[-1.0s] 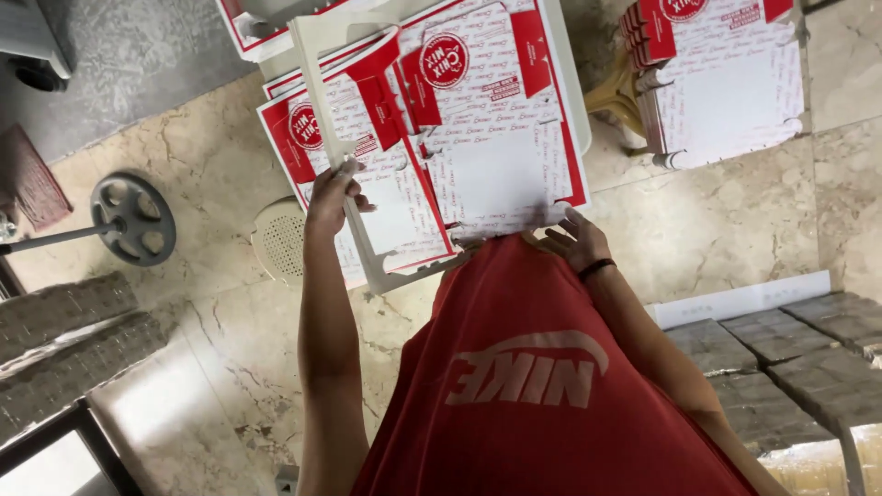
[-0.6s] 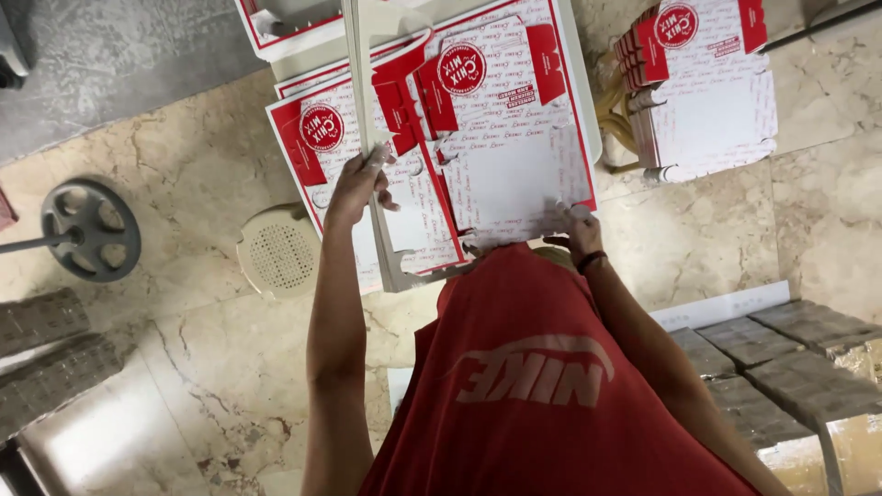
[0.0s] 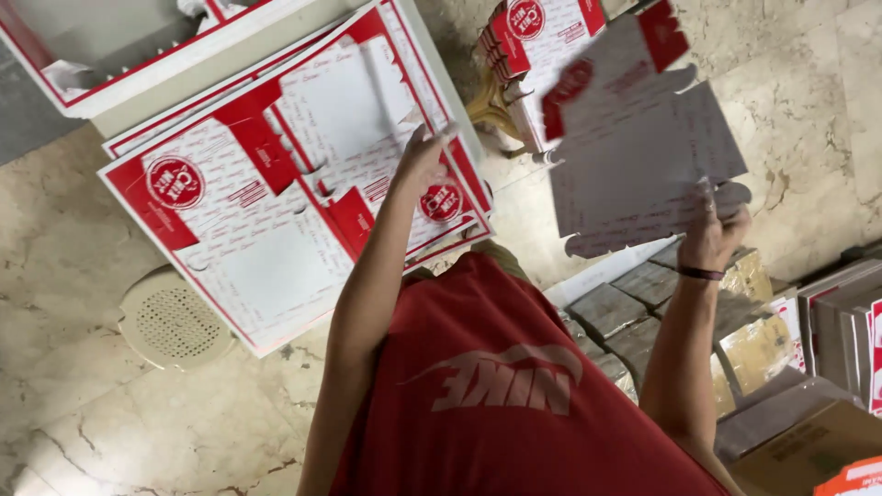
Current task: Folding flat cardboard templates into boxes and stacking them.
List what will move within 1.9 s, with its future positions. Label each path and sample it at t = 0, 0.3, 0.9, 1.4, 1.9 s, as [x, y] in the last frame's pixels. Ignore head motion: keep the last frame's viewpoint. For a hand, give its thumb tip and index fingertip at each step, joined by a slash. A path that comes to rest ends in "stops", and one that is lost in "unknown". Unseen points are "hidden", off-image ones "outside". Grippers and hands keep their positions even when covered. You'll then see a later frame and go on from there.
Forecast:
red and white cardboard box template: [641, 138] [701, 100] [567, 54] [570, 45] [576, 16]
die-cut cardboard sheet border: [438, 121] [421, 86] stops
left hand: [454, 125]/[421, 127] [555, 139]/[514, 134] [506, 74]/[481, 51] [498, 43]/[489, 21] [530, 63]/[526, 20]
right hand: [703, 185]/[701, 198] [737, 113]/[757, 144] [627, 124]/[633, 127] [615, 100]/[615, 103] [624, 113]/[639, 117]

